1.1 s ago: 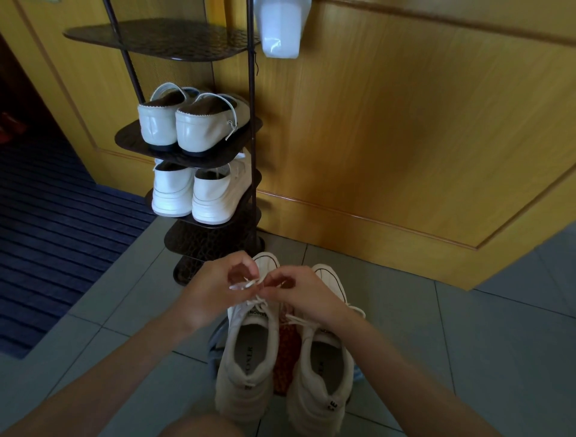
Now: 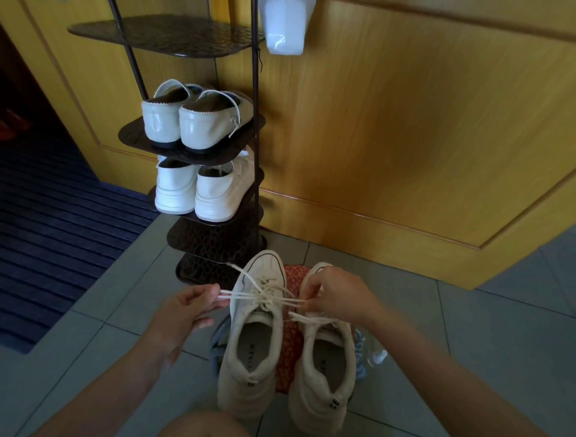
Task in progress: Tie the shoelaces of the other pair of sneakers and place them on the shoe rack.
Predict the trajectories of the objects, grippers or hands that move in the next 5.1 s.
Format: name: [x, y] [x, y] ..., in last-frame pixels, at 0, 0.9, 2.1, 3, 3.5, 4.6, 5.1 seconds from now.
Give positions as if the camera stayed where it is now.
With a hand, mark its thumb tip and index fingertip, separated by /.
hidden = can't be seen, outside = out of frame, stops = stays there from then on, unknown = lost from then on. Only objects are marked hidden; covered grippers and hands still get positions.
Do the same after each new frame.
white lace-up sneaker: [252, 336] [253, 336] [253, 333] [142, 327] [129, 290] [176, 252] [169, 248]
white lace-up sneaker: [324, 350] [324, 350] [312, 349] [199, 325] [177, 292] [210, 259] [202, 256]
left hand: [217, 288]/[221, 288] [212, 292]/[218, 295] [234, 343]/[243, 301] [117, 330]/[134, 294] [104, 292]/[123, 264] [162, 237]/[173, 222] [168, 235]/[172, 224]
right hand: [298, 303]/[300, 304] [305, 308]/[311, 306] [332, 364]/[327, 346] [216, 325]/[208, 311] [189, 294]/[187, 283] [225, 251]/[222, 245] [183, 281]/[210, 232]

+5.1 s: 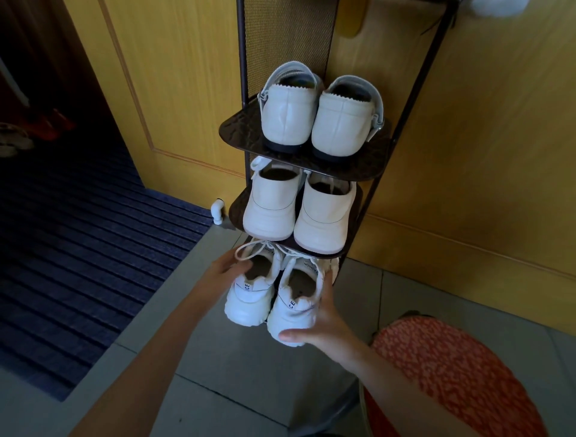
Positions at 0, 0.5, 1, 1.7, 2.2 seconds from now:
white lace-up sneaker: [253, 283] [256, 282] [263, 276] [267, 264] [265, 264]
white lace-up sneaker: [298, 297] [300, 295] [307, 284] [306, 274] [307, 274]
left hand: [253, 266]/[256, 250] [255, 311]/[250, 260] [265, 289]/[252, 252] [270, 266]/[250, 244] [264, 272]/[249, 250]
right hand: [279, 333]/[306, 264] [288, 315]/[320, 279] [307, 296]/[330, 270] [309, 277]/[322, 256] [304, 283]/[326, 261]

